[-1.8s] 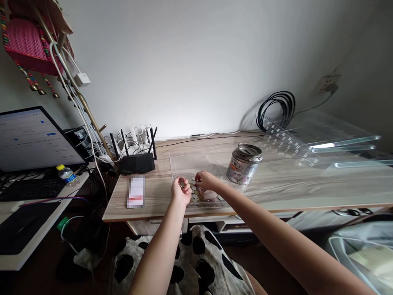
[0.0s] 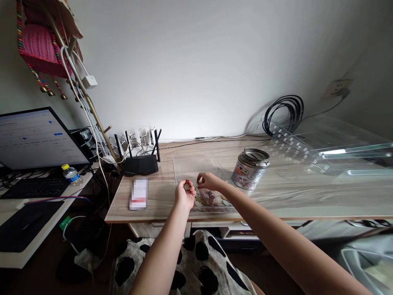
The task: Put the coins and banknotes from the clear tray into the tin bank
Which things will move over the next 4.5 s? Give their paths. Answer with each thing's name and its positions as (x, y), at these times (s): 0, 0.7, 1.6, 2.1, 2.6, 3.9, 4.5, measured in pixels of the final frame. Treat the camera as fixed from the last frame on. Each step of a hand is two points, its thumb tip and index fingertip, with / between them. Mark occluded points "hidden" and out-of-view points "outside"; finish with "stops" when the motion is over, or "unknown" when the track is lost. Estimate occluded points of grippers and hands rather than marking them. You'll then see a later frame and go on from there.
left hand: (187, 180)/(188, 181) (185, 180)/(187, 179) (184, 176)/(187, 181) (186, 176)/(187, 183) (187, 195)/(191, 190) (189, 181)/(191, 180) (186, 176)/(187, 181)
right hand: (200, 187)/(198, 184) (202, 190)/(199, 187) (215, 190)/(214, 188) (196, 192)/(196, 190) (225, 197)/(221, 193) (211, 207)/(209, 206) (202, 190)/(201, 190)

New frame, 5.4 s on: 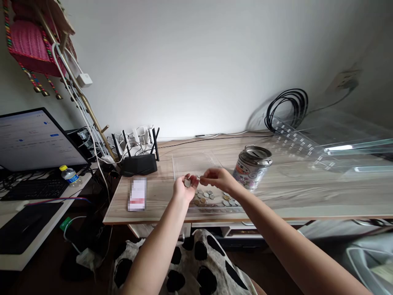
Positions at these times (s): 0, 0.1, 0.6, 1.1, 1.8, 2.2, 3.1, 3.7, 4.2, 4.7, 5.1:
first handful of coins: (187, 183) (192, 187) (200, 187) (205, 190) (202, 192) (203, 190) (207, 191) (201, 189) (205, 192) (209, 185) (209, 186)
left hand: (188, 178)/(188, 176) (192, 180)/(193, 178) (201, 180)/(205, 181) (205, 177)/(209, 187) (204, 184)/(207, 184) (206, 178)/(207, 186) (208, 179)/(211, 189) (203, 186)/(204, 182) (208, 182)/(208, 184) stops
right hand: (201, 183)/(202, 183) (201, 179)/(203, 180) (262, 151)/(261, 153) (206, 178)/(208, 185) (256, 153)/(255, 153) (206, 184)/(206, 189) (208, 180)/(210, 188) (256, 152)/(257, 152) (207, 181)/(209, 187) (225, 163)/(226, 169) (222, 174)/(220, 178)

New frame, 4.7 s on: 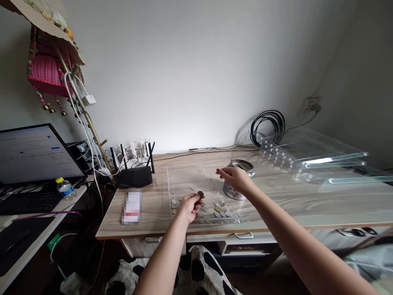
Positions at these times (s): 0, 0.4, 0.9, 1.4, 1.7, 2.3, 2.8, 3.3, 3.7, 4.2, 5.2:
first handful of coins: (200, 196) (200, 197) (198, 197) (197, 202) (195, 203) (196, 203) (195, 202) (195, 202) (196, 204) (196, 203) (186, 177)
left hand: (202, 194)/(203, 197) (201, 194)/(202, 196) (200, 194)/(202, 195) (201, 193)/(202, 196) (198, 198)/(200, 194) (201, 193)/(197, 197) (197, 198)/(199, 195) (196, 196)/(199, 196) (196, 197)/(196, 195) (201, 195)/(199, 197) (189, 171)/(190, 169)
right hand: (213, 175)/(215, 181) (210, 185)/(210, 189) (242, 162)/(242, 165) (202, 192)/(201, 195) (244, 164)/(246, 167) (205, 189)/(204, 190) unknown

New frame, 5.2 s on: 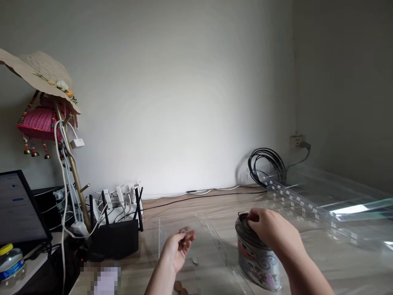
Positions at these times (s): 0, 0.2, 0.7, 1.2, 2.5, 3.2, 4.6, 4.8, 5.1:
left hand: (186, 232)/(188, 229) (194, 234)/(195, 233) (191, 237)/(193, 230) (185, 232)/(187, 228) (182, 226)/(191, 230) (176, 224)/(188, 227) unknown
right hand: (252, 218)/(250, 220) (227, 212)/(224, 211) (226, 217)/(223, 216) (244, 219)/(250, 209) (201, 227)/(198, 227) (210, 220)/(208, 216) (198, 228)/(196, 230) (196, 233)/(197, 234) (196, 246)/(196, 243)

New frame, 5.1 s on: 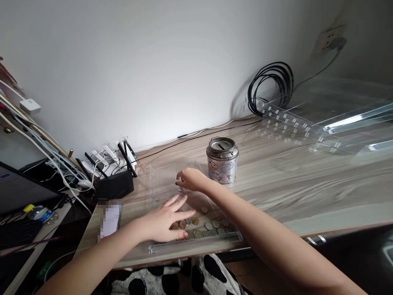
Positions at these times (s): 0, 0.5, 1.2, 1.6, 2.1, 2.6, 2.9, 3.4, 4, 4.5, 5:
left hand: (189, 232)/(196, 214) (192, 215)/(198, 205) (165, 173)/(169, 172) (167, 175)/(173, 179) (157, 176)/(157, 176) (156, 177)/(156, 176) (156, 177)/(156, 175) (156, 176)/(157, 175) (156, 177)/(156, 175) (162, 177)/(165, 177) (164, 178)/(163, 181)
right hand: (177, 183)/(178, 180) (178, 183)/(178, 180) (180, 207)/(176, 206) (173, 187)/(169, 186) (173, 215)/(169, 212) (170, 220)/(168, 221) (168, 230)/(163, 224) (166, 227)/(164, 219) (169, 226)/(165, 229) (161, 197)/(158, 196) (194, 205)/(193, 205)

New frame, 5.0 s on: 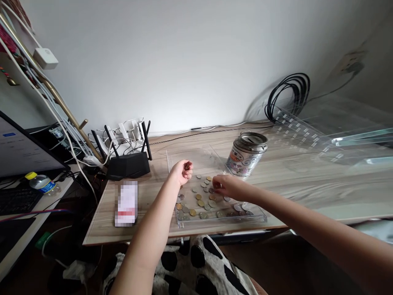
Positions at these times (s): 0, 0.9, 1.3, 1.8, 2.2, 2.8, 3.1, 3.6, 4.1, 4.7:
right hand: (218, 190)/(216, 190) (211, 193)/(205, 189) (205, 187)/(207, 186) (209, 178)/(208, 177) (209, 182)/(210, 180) (206, 188)/(203, 185) (201, 180)/(203, 179) (198, 178)/(198, 175) (197, 192)/(195, 190) (200, 198)/(201, 196)

